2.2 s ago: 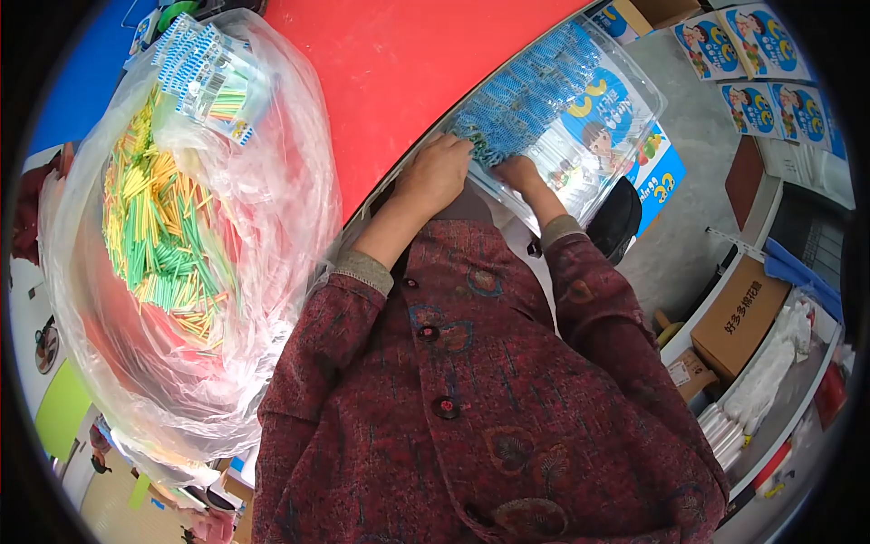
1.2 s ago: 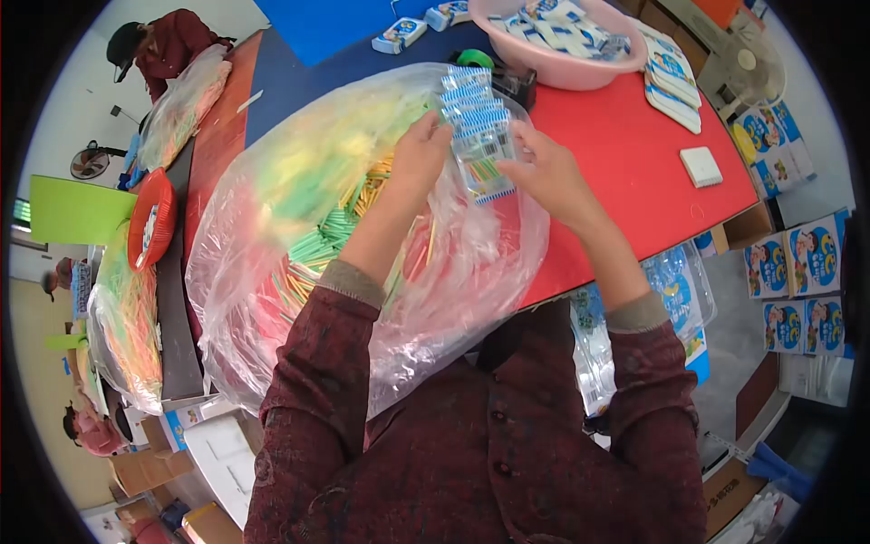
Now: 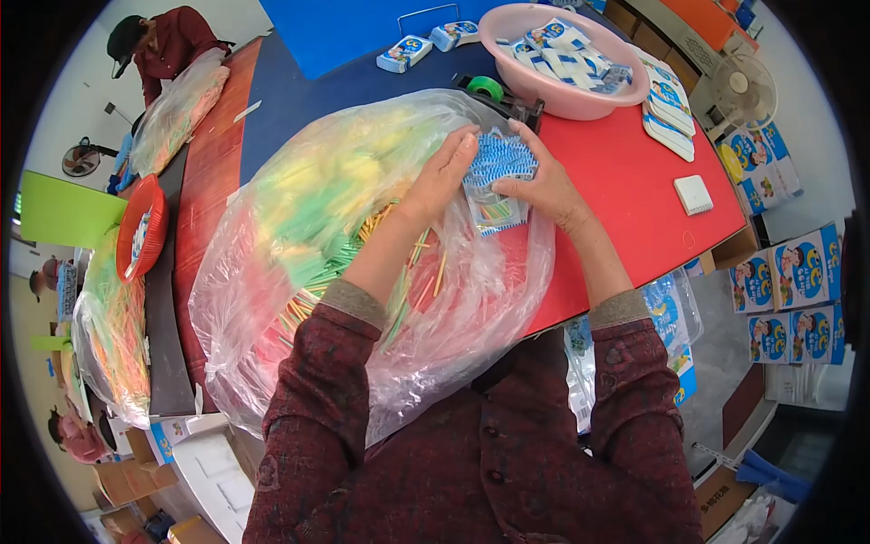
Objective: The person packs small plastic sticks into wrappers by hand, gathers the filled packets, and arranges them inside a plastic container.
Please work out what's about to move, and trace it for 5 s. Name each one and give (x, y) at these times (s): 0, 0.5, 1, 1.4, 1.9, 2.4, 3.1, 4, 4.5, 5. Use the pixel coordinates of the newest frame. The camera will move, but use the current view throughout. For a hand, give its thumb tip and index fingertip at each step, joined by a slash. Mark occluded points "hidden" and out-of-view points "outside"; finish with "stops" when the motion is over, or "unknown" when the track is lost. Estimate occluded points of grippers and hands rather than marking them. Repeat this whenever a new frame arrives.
stack of filled blue-edged packets: (498, 174) (498, 185) (505, 187) (510, 191) (520, 175) (541, 218) (593, 376) (674, 323) (668, 300) (665, 305)
left hand: (467, 138)/(474, 132) (491, 223)/(493, 155) (488, 229)/(489, 151) (488, 242)/(485, 155) (497, 243)/(483, 150) (540, 286)/(528, 190) (580, 397)/(626, 343) (608, 311)/(635, 276) (603, 306)/(633, 275) unknown
right hand: (494, 188)/(514, 124) (503, 231)/(499, 154) (502, 226)/(498, 178) (497, 226)/(496, 185) (502, 213)/(497, 186) (522, 266)/(526, 216) (605, 412)/(609, 365) (666, 321)/(674, 325) (663, 300)/(667, 300) (656, 306)/(665, 306)

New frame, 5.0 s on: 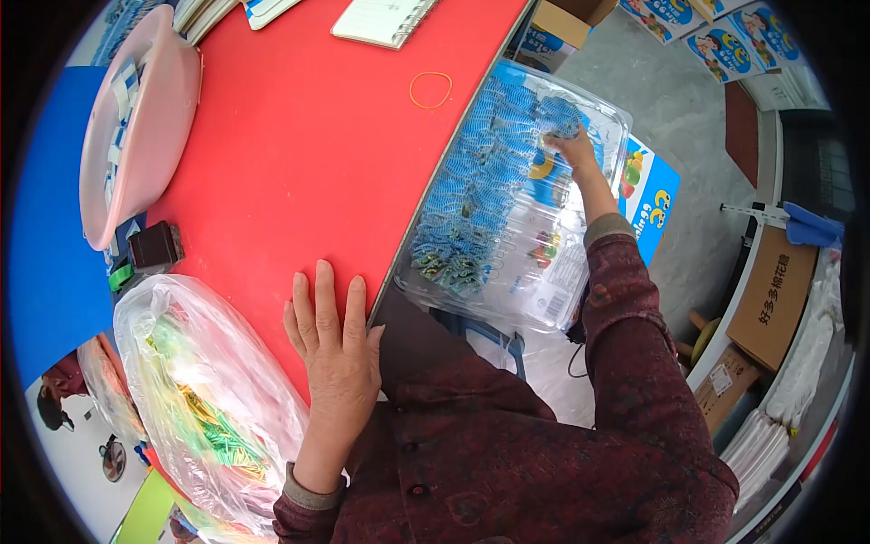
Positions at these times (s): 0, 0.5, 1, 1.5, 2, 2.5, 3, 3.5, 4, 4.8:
large clear plastic bag of colored sticks: (207, 405) (207, 405) (207, 405) (207, 405) (242, 415) (244, 406) (247, 421) (256, 419) (253, 444) (258, 443)
right hand: (542, 138)/(560, 122) (545, 141)/(558, 132) (551, 132)/(569, 134) (500, 186)/(496, 143) (202, 440)/(197, 433) (171, 426)/(160, 417) (238, 460)/(235, 461) (264, 455)/(258, 455) (219, 492)/(216, 489) (236, 503)/(229, 501)

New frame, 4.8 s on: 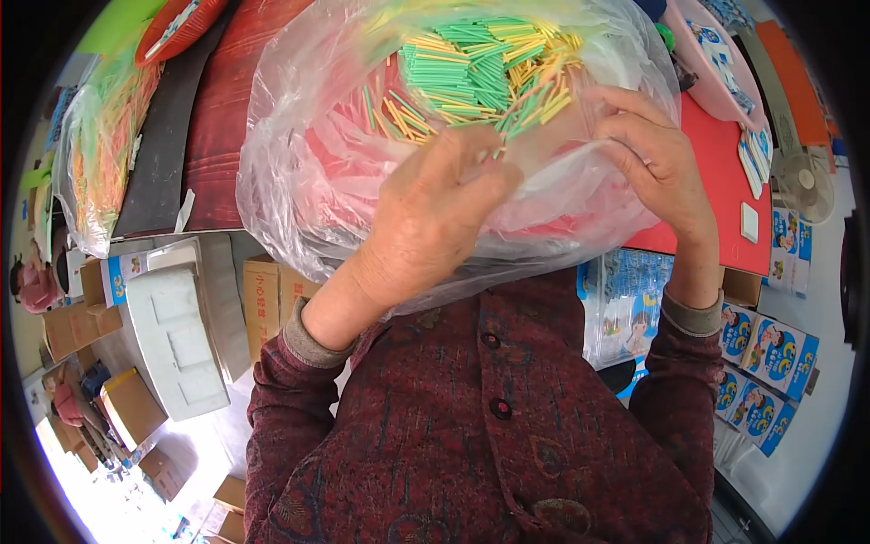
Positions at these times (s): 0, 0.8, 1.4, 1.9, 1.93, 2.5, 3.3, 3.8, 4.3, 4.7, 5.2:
large clear plastic bag of colored sticks: (459, 136) (471, 132) (467, 150) (474, 146) (475, 146) (484, 134) (484, 126) stops
left hand: (475, 198)/(507, 176) (392, 213)/(412, 189) (373, 129)/(397, 109) (424, 251)/(466, 178) (425, 246)/(465, 174) (418, 148)/(445, 110) (522, 239)/(546, 220) (519, 230)/(537, 210) stops
right hand: (597, 151)/(599, 140) (500, 232)/(475, 210) (571, 205)/(559, 172) (482, 282)/(463, 225) (487, 273)/(466, 219) (486, 207)/(479, 183) (752, 82)/(746, 78) (730, 86)/(733, 87) (726, 82)/(724, 89) (726, 82)/(723, 86) (735, 80)/(736, 77)

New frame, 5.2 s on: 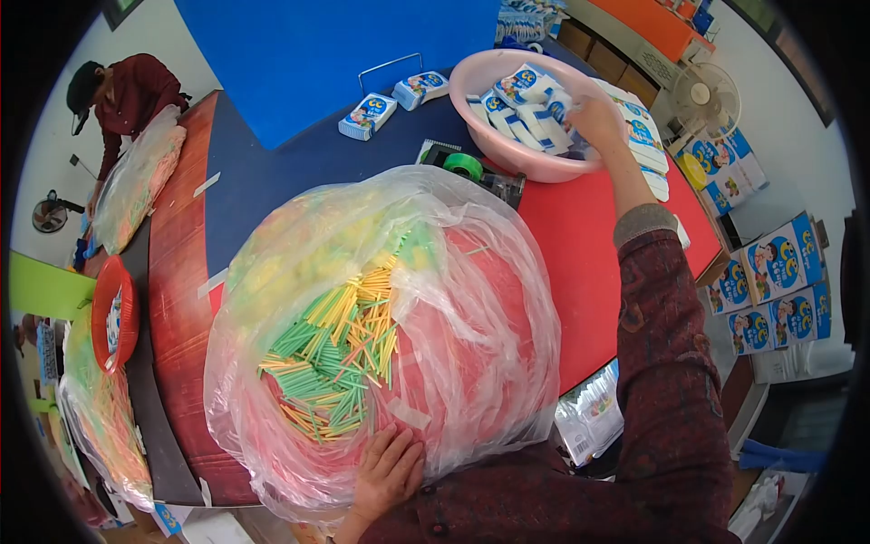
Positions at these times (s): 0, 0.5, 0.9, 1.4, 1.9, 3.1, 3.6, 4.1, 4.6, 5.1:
stack of empty blue and white wrappers: (576, 131) (507, 291) (376, 453) (400, 459) (355, 453) (373, 460) (367, 448) (307, 469) (296, 470) (292, 479)
left hand: (416, 459)/(419, 447) (404, 468)/(377, 416) (347, 445)/(343, 420) (330, 425)/(386, 404) (293, 440)/(324, 413) (298, 439)/(362, 423) (295, 429)/(345, 409) (322, 474)/(299, 451) (315, 471)/(291, 460) (277, 468)/(270, 446)
right hand: (571, 114)/(572, 106) (562, 254)/(528, 226) (441, 430)/(418, 376) (431, 457)/(397, 423) (406, 452)/(383, 415) (408, 445)/(380, 414) (409, 446)/(379, 429) (346, 459)/(344, 455) (328, 457)/(330, 458) (338, 476)/(335, 470)

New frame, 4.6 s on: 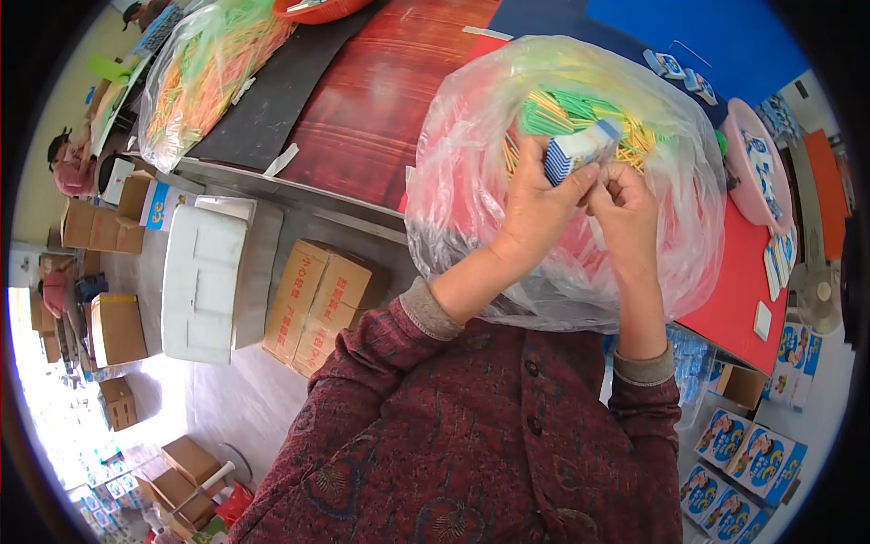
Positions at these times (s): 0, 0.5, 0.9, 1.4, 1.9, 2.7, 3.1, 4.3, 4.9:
stack of empty blue and white wrappers: (582, 151) (567, 153) (469, 103) (539, 153) (504, 142) (517, 188) (516, 199) (516, 190) (516, 190)
single blue and white wrapper: hidden hidden hidden hidden hidden hidden (524, 186) (556, 198) (555, 207)
left hand: (589, 169)/(563, 148) (554, 138)/(548, 124) (391, 68)/(450, 52) (492, 102)/(519, 93) (477, 134)/(492, 131) (508, 174)/(488, 148) (516, 188)/(520, 168) (554, 181)/(560, 175) (557, 191)/(561, 185)
right hand: (589, 178)/(591, 179) (584, 197)/(583, 191) (547, 222)/(539, 216) (523, 349)/(497, 315) (741, 290)/(720, 277) (542, 206)/(550, 173) (538, 195)/(546, 178) (596, 195)/(579, 188) (581, 210)/(573, 195)

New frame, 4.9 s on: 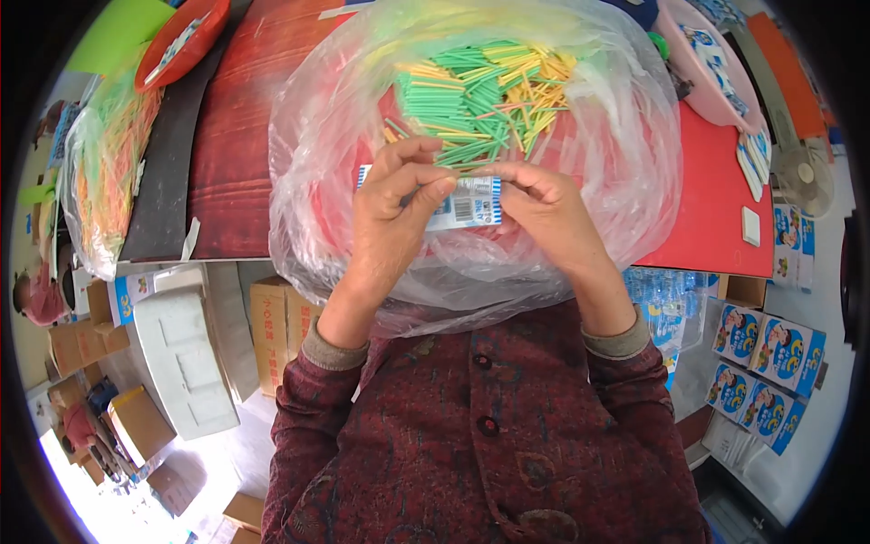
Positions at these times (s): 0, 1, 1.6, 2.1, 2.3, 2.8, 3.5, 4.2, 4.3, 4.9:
single blue and white wrapper: (454, 203) (433, 202) (428, 200) (429, 202) (418, 179) (386, 139) (407, 155) (499, 211) (502, 214) (506, 194)
bunch of green plastic sticks: hidden (424, 94) (422, 97) (454, 85) (489, 94) (529, 97) (486, 131) (523, 136) (528, 135) (566, 129)
left hand: (450, 184)/(452, 174) (429, 190)/(421, 186) (420, 183)/(413, 182) (415, 181)/(413, 181) (401, 162)/(403, 161) (358, 144)/(370, 140) (384, 153)/(387, 150) (501, 177)/(497, 184) (509, 184)/(505, 189) (501, 176)/(501, 170)
right hand: (490, 195)/(476, 177) (434, 119)/(431, 102) (439, 116)/(437, 104) (442, 95)/(449, 81) (469, 75)/(457, 75) (505, 98)/(505, 95) (494, 152)/(487, 137) (502, 148)/(488, 158) (503, 147)/(488, 155) (544, 127)/(518, 128)

